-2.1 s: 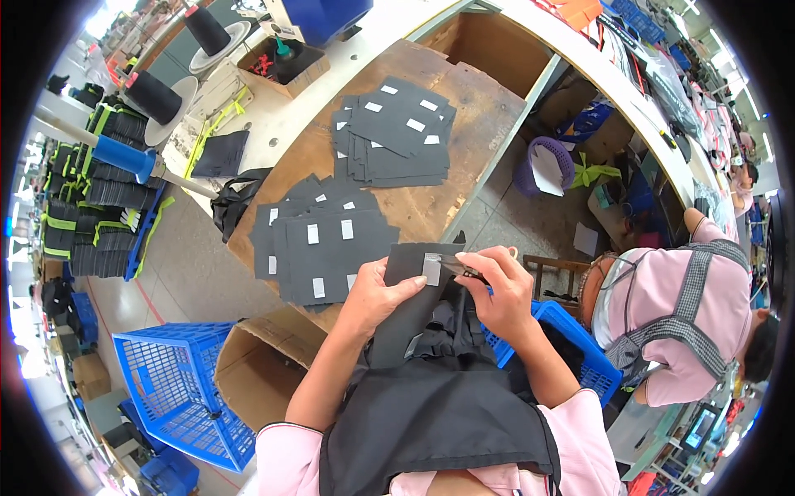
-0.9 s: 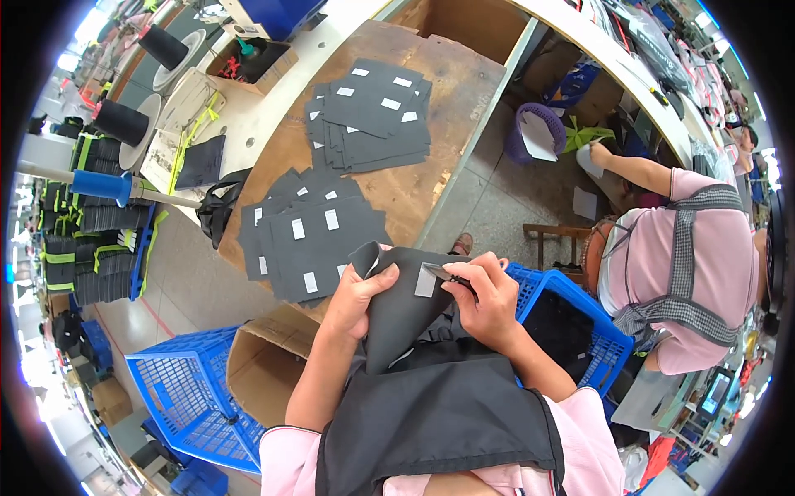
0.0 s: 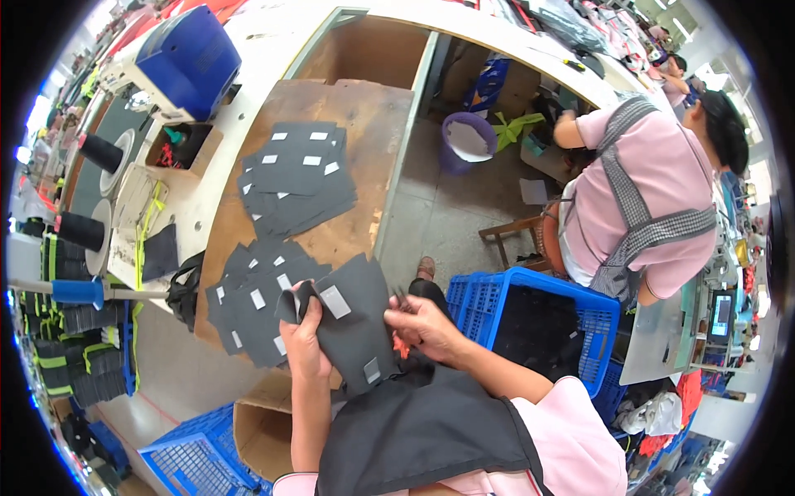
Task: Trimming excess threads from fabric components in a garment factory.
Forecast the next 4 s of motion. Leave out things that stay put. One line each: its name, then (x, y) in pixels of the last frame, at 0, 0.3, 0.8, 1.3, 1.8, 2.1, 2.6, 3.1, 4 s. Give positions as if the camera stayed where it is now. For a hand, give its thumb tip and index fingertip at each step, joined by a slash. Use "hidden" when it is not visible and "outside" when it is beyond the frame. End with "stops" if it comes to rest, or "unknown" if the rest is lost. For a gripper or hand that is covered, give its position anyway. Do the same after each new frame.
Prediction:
metal thread snips with orange loop: (404, 308) (418, 300) (419, 305) (474, 249) (405, 275) (426, 279) (415, 238) (403, 287) (427, 264)
dark gray fabric panel with light patches: (352, 322) (355, 324) (333, 293) (415, 273) (404, 327) (400, 322) (385, 313) (381, 313) (374, 317)
left hand: (317, 297)/(309, 282) (318, 291)/(314, 280) (291, 278)/(291, 265) (343, 328)/(327, 266) (397, 301)/(398, 287) (396, 296)/(396, 287) (365, 288)/(356, 280) (366, 286)/(359, 273) (351, 288)/(342, 274)
right hand: (387, 315)/(389, 306) (401, 306)/(407, 279) (396, 302)/(397, 290) (458, 247)/(455, 239) (405, 292)/(409, 273) (415, 291)/(422, 276) (412, 236)/(413, 223) (400, 296)/(401, 275) (403, 285)/(405, 281)

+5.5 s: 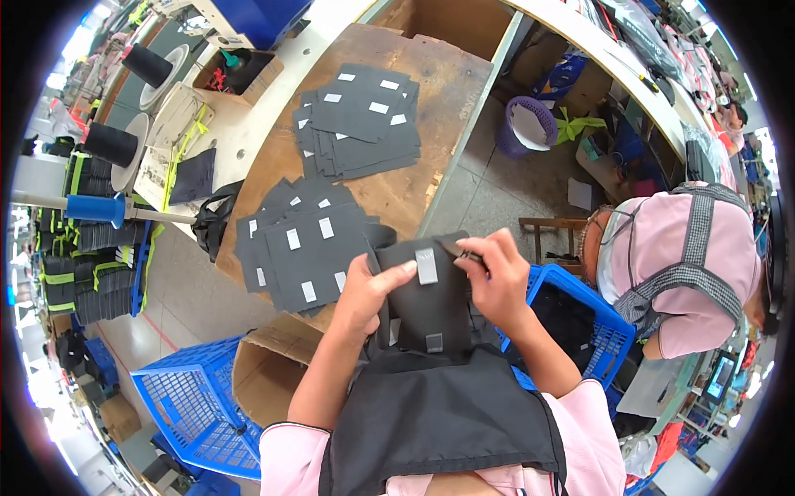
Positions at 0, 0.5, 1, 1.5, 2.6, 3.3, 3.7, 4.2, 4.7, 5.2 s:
metal thread snips with orange loop: (470, 257) (472, 286) (458, 293) (407, 159) (397, 291) (417, 243) (421, 266) (423, 269) (434, 244) (429, 268)
dark gray fabric panel with light patches: (425, 298) (389, 259) (374, 255) (321, 236) stops
dark gray fabric panel with light patches: (359, 100) (359, 100) (359, 100) (359, 100) (399, 222) (400, 295) (398, 301) (404, 300) (403, 305) (402, 306)
left hand: (412, 264)/(415, 256) (367, 228)/(369, 219) (337, 227)/(335, 216) (325, 245)/(294, 217) (362, 240)/(353, 229) (388, 267)/(387, 255) (386, 270)/(387, 260) (390, 267)/(386, 256) (393, 276)/(392, 264) (394, 274)/(385, 260)
right hand: (462, 259)/(466, 245) (451, 295)/(450, 279) (433, 296)/(451, 299) (400, 162)/(407, 155) (390, 293)/(369, 279) (404, 254)/(406, 229) (423, 274)/(421, 253) (419, 278)/(421, 255) (445, 253)/(432, 241) (426, 276)/(422, 254)

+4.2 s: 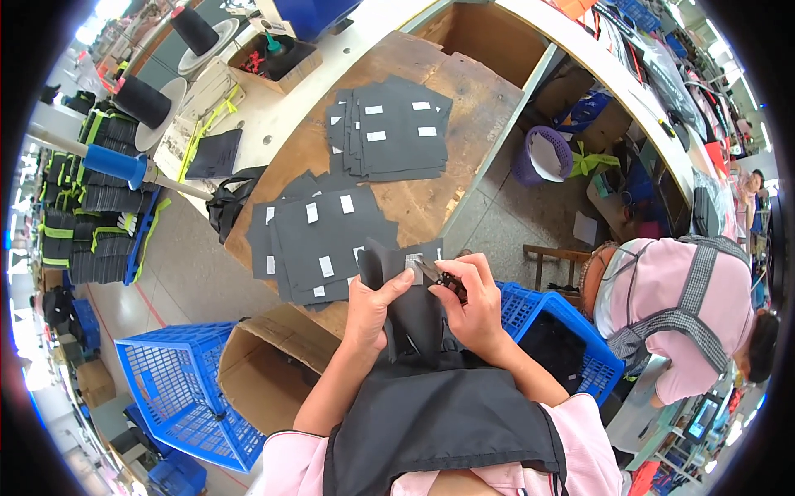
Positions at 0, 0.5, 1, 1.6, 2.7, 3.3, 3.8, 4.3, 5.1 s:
metal thread snips with orange loop: (442, 278) (457, 256) (448, 277) (451, 272) (460, 280) (460, 283) (452, 278) (460, 278) (497, 250)
dark gray fabric panel with light patches: (412, 308) (412, 313) (411, 313) (410, 309) (418, 305) (420, 306) (422, 308) (423, 308) (409, 236)
left hand: (412, 272)/(407, 261) (414, 281)/(412, 270) (416, 279)/(407, 265) (409, 277)/(405, 267) (412, 278)/(408, 265) (414, 281)/(407, 260) (419, 282)/(410, 263) (418, 283)/(411, 263) (357, 280)/(302, 241)
right hand: (436, 287)/(443, 264) (466, 265)/(454, 253) (443, 285)/(445, 263) (446, 277)/(447, 260) (458, 288)/(464, 266) (458, 289)/(463, 270) (450, 286)/(455, 266) (456, 285)/(459, 266) (470, 251)/(475, 251)

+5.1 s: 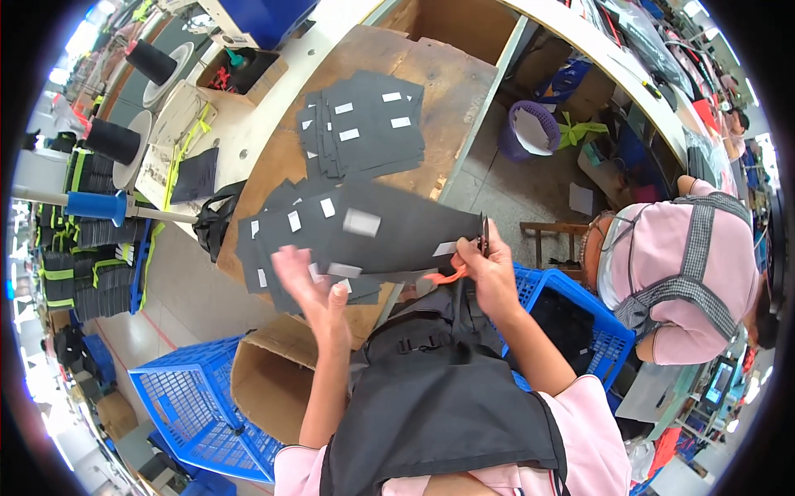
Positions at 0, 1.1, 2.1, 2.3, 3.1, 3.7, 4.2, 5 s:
metal thread snips with orange loop: (484, 238) (450, 275) (439, 271) (452, 279) (438, 278) (441, 282) (439, 277) (442, 285)
dark gray fabric panel with light patches: (395, 232) (409, 304) (413, 310) stops
left hand: (340, 286)/(284, 252) (420, 271)/(407, 253) (427, 281)/(416, 259) (427, 280)/(415, 259) (424, 288)/(415, 264) (424, 281)/(412, 262) stops
right hand: (457, 241)/(461, 241) (445, 279)/(451, 260) (445, 281)/(446, 261) (450, 283)/(455, 264) (444, 288)/(446, 267) (439, 292)/(445, 271) (440, 286)/(443, 266) (439, 292)/(443, 272)

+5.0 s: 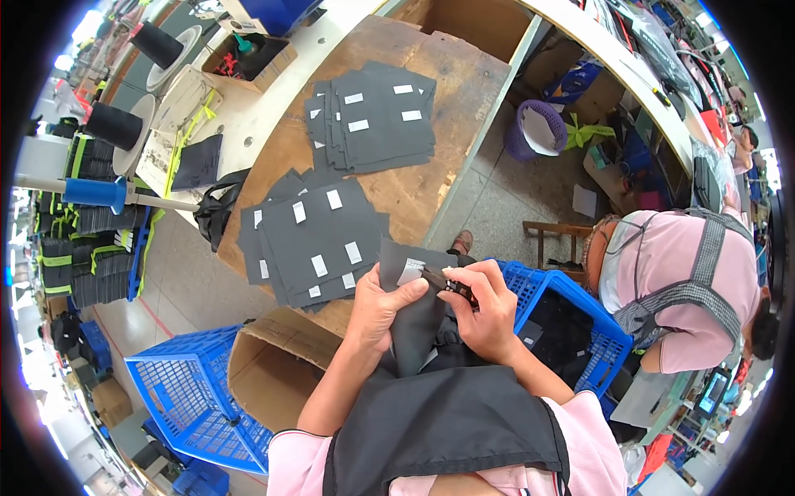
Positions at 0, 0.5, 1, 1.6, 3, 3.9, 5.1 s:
metal thread snips with orange loop: (450, 285) (453, 281) (456, 283) (461, 293) (443, 289) (457, 283) (410, 180)
dark gray fabric panel with light patches: (414, 311) (409, 319) (409, 321) (414, 317) (413, 314) (417, 312) (312, 256)
dark gray fabric panel with light patches: (383, 115) (383, 115) (383, 115) (383, 115) (383, 115) (383, 115) (372, 135)
left hand: (426, 283)/(415, 262) (424, 295)/(418, 273) (427, 299)/(421, 277) (428, 290)/(419, 271) (418, 293)/(405, 263) (422, 290)/(406, 254) (370, 171)/(363, 168)
right hand: (446, 292)/(451, 272) (446, 286)/(448, 267) (451, 292)/(455, 275) (452, 297)/(458, 281) (451, 297)/(450, 278) (460, 292)/(456, 276) (402, 184)/(406, 177)

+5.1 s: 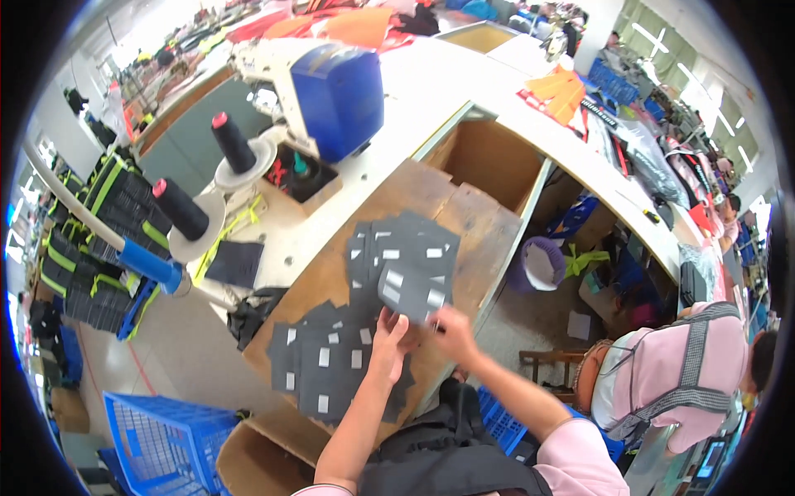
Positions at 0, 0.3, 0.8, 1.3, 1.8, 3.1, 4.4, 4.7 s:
metal thread snips with orange loop: (435, 327) (442, 398) (470, 404) (469, 403) (473, 402) (477, 408) (472, 405) (465, 406)
dark gray fabric panel with light patches: (414, 291) (449, 369) (450, 432) stops
left hand: (405, 318)/(394, 309) (427, 361)/(427, 355) (440, 395)/(440, 389) (446, 404)/(445, 396) (449, 408)/(449, 400) (447, 409)/(446, 402) (438, 402)/(437, 400) (439, 403)/(440, 400)
right hand: (428, 330)/(432, 324) (428, 405)/(429, 389) (469, 408)/(476, 393) (478, 410)/(479, 399) (487, 410)/(482, 401) (489, 419)/(488, 409) (469, 410)/(472, 398) (465, 413)/(471, 399)

